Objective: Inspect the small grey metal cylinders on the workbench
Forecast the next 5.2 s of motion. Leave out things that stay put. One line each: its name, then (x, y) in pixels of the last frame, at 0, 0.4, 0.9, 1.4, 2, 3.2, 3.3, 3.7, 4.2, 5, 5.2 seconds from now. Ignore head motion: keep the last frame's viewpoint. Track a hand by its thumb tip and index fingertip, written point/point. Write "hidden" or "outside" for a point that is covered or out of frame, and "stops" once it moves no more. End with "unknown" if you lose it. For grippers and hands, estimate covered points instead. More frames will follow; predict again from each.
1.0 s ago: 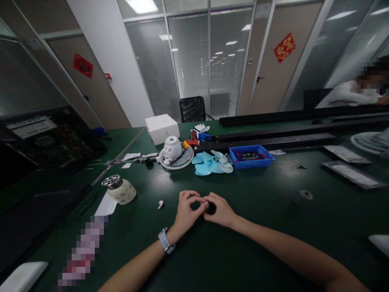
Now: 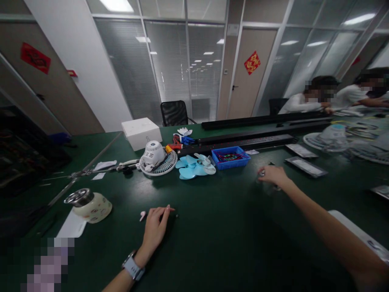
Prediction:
small grey metal cylinder: (276, 188) (276, 188) (276, 188) (276, 188) (276, 188) (191, 216) (192, 215) (191, 214) (201, 210) (278, 192) (278, 192)
tiny metal screw: (177, 216) (177, 216) (226, 181) (262, 173) (261, 173) hidden hidden hidden hidden hidden hidden
tiny metal screw: hidden hidden hidden hidden hidden hidden hidden (186, 207) (177, 218) (177, 218) (173, 224)
left hand: (170, 209)/(174, 212) (161, 212)/(168, 215) (163, 212)/(168, 217) (164, 213)/(169, 216) (164, 213)/(169, 216) (186, 215)/(187, 206) (190, 214)/(192, 208) (182, 210)/(185, 205) (173, 216)/(175, 212) (170, 213)/(171, 220) (166, 212)/(169, 219)
right hand: (260, 179)/(259, 174) (183, 224)/(180, 208) (228, 182)/(226, 180) (264, 172)/(264, 172) (262, 172)/(263, 173) (191, 223)/(186, 208) (191, 223)/(188, 209) (191, 224)/(187, 208) (201, 218)/(197, 204) (199, 224)/(194, 215) (174, 226)/(173, 220)

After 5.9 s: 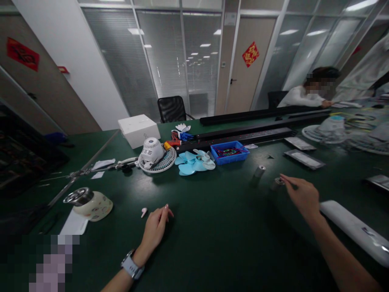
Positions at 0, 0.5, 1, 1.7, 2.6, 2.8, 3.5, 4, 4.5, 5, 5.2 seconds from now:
small grey metal cylinder: (260, 172) (260, 172) (260, 172) (255, 170) (190, 204) (193, 205) (196, 201) (253, 173) (261, 173) stops
tiny metal screw: hidden hidden hidden hidden hidden (192, 202) (184, 207) (178, 211) (178, 211) (214, 180) (260, 163)
left hand: (168, 207)/(173, 217) (169, 207)/(173, 218) (170, 207)/(173, 218) (172, 208)/(174, 218) (193, 207)/(188, 195) (191, 204)/(186, 192) (183, 213)/(176, 196) (169, 200)/(172, 207) (164, 201)/(166, 211) (167, 198)/(168, 209) (169, 199)/(170, 210)
right hand: (285, 179)/(282, 175) (282, 181)/(280, 176) (279, 182)/(279, 175) (250, 173)/(251, 170) (194, 210)/(189, 201) (193, 210)/(191, 202) (195, 207)/(197, 198) (250, 177)/(250, 172) (189, 210)/(186, 200) (217, 182)/(215, 180) (260, 164)/(262, 163)

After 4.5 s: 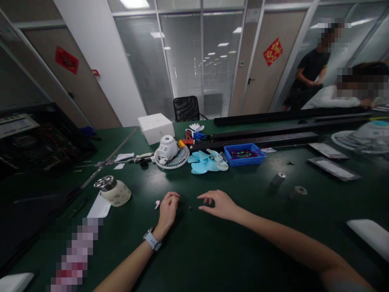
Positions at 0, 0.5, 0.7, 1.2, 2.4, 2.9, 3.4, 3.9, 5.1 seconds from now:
small grey metal cylinder: (298, 193) (298, 193) (298, 193) (298, 193) (233, 197) (204, 204) (203, 203) (247, 198) (299, 193)
tiny metal screw: (190, 208) (227, 182) (279, 168) (280, 174) hidden hidden hidden hidden hidden
tiny metal screw: hidden hidden hidden hidden hidden hidden (191, 204) (189, 207) (236, 193)
left hand: (177, 196)/(178, 206) (180, 194)/(181, 205) (182, 195)/(182, 205) (182, 195)/(181, 205) (188, 198)/(187, 207) (202, 201)/(205, 198) (190, 204)/(191, 202) (183, 200)/(182, 210) (182, 199)/(181, 210)
right hand: (201, 208)/(198, 198) (230, 183)/(228, 182) (279, 169)/(281, 169) (283, 174)/(282, 173) (232, 204)/(229, 192) (202, 213)/(200, 200) (202, 213)/(198, 197) (247, 206)/(244, 192) (239, 195)/(236, 191)

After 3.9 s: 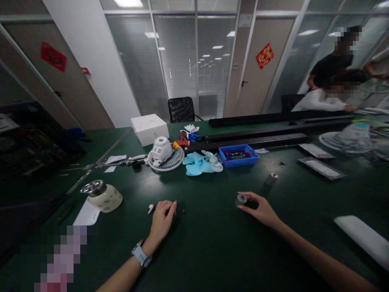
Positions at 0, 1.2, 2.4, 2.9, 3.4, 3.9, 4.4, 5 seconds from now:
small grey metal cylinder: (272, 179) (272, 179) (272, 179) (274, 178) (200, 204) (194, 209) (207, 202) (267, 178)
small grey metal cylinder: (241, 200) (291, 193) stops
tiny metal screw: hidden hidden hidden hidden hidden (192, 201) (184, 209) (182, 211)
tiny metal screw: (184, 211) (230, 195) (289, 188) hidden hidden hidden hidden hidden
left hand: (177, 204)/(176, 215) (176, 203)/(175, 214) (177, 204)/(176, 213) (178, 204)/(177, 213) (186, 208)/(188, 205) (188, 203)/(191, 199) (183, 213)/(183, 207) (178, 208)/(179, 200)
right hand: (241, 207)/(238, 194) (234, 197)/(230, 193) (292, 191)/(292, 186) (268, 179)/(273, 177) (199, 212)/(196, 201) (193, 216)/(189, 207) (205, 209)/(202, 200) (241, 182)/(239, 170)

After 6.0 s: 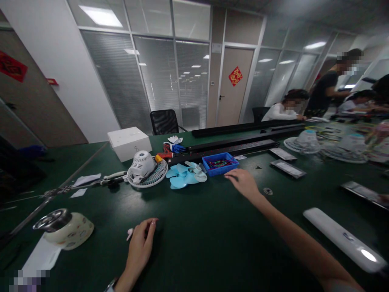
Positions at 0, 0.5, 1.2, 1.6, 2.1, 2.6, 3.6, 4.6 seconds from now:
small grey metal cylinder: (267, 192) (267, 193) (266, 193) (219, 206) (193, 216) (188, 215) (256, 190) (256, 190)
tiny metal screw: (225, 176) (246, 177) hidden hidden hidden hidden hidden hidden
tiny metal screw: hidden hidden hidden hidden hidden (171, 224) (169, 231) (252, 183)
left hand: (156, 224)/(157, 221) (156, 223)/(157, 221) (158, 224)/(158, 222) (172, 229)/(172, 221) (189, 215)/(191, 210) (171, 225)/(171, 221) (158, 221)/(161, 218) (160, 223)/(160, 220)
right hand: (227, 177)/(224, 177) (248, 176)/(247, 178) (263, 196)/(264, 185) (216, 214)/(215, 201) (189, 223)/(185, 211) (185, 226)/(184, 210) (237, 199)/(239, 183) (254, 185)/(250, 184)

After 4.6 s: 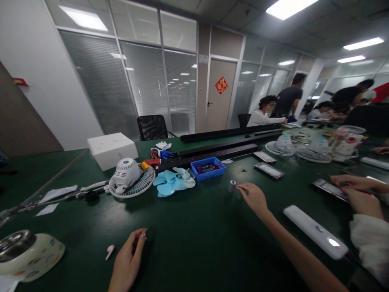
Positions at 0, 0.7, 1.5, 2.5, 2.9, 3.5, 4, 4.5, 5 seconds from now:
small grey metal cylinder: (232, 186) (232, 186) (232, 186) (223, 188) (176, 230) (172, 233) (190, 216) (232, 187) (232, 187)
tiny metal screw: hidden hidden hidden hidden hidden (162, 227) (155, 241) stops
left hand: (145, 235)/(145, 232) (145, 236)/(146, 232) (146, 236)/(146, 232) (147, 237)/(146, 232) (165, 238)/(166, 228) (159, 230)/(161, 225) (149, 240)/(153, 228) (138, 243)/(144, 254) (140, 243)/(139, 260)
right hand: (239, 188)/(236, 188) (245, 190)/(241, 188) (244, 188)/(242, 186) (223, 194)/(218, 187) (179, 242)/(170, 228) (175, 244)/(171, 231) (190, 222)/(186, 213) (212, 194)/(209, 186) (159, 241)/(158, 237)

